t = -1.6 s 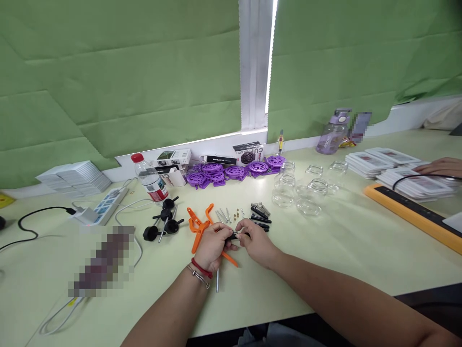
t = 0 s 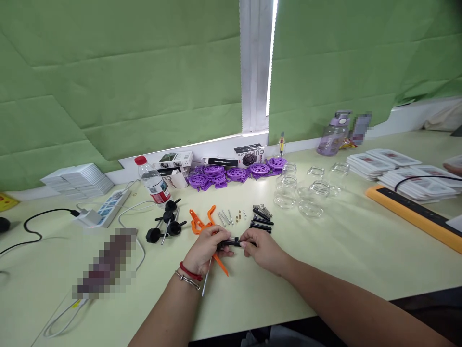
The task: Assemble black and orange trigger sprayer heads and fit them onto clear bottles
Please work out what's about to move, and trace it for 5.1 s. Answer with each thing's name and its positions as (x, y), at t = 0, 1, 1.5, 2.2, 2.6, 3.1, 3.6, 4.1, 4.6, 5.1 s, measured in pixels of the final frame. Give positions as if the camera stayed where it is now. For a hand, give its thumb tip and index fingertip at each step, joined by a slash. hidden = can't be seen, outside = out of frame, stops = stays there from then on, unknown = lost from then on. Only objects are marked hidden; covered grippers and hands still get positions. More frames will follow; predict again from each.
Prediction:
black sprayer head with orange trigger: (217, 249) (201, 237) (200, 237) (205, 240) (211, 240) (217, 240) (205, 241) stops
black plastic nozzle tube: (241, 242) (246, 245) (246, 245) (246, 245) (246, 245) (246, 245) (246, 245) (246, 234) (250, 228) (253, 231)
left hand: (232, 233)/(227, 236) (209, 221)/(208, 224) (209, 220)/(208, 224) (216, 224)/(212, 227) unknown
right hand: (242, 243)/(241, 245) (253, 235)/(248, 242) (256, 237)/(244, 240) (253, 230)/(245, 230) (262, 239)/(255, 246) (273, 221)/(264, 214) (269, 211)/(262, 204) (251, 240)/(245, 242) (253, 234)/(245, 228) (255, 235)/(248, 231)

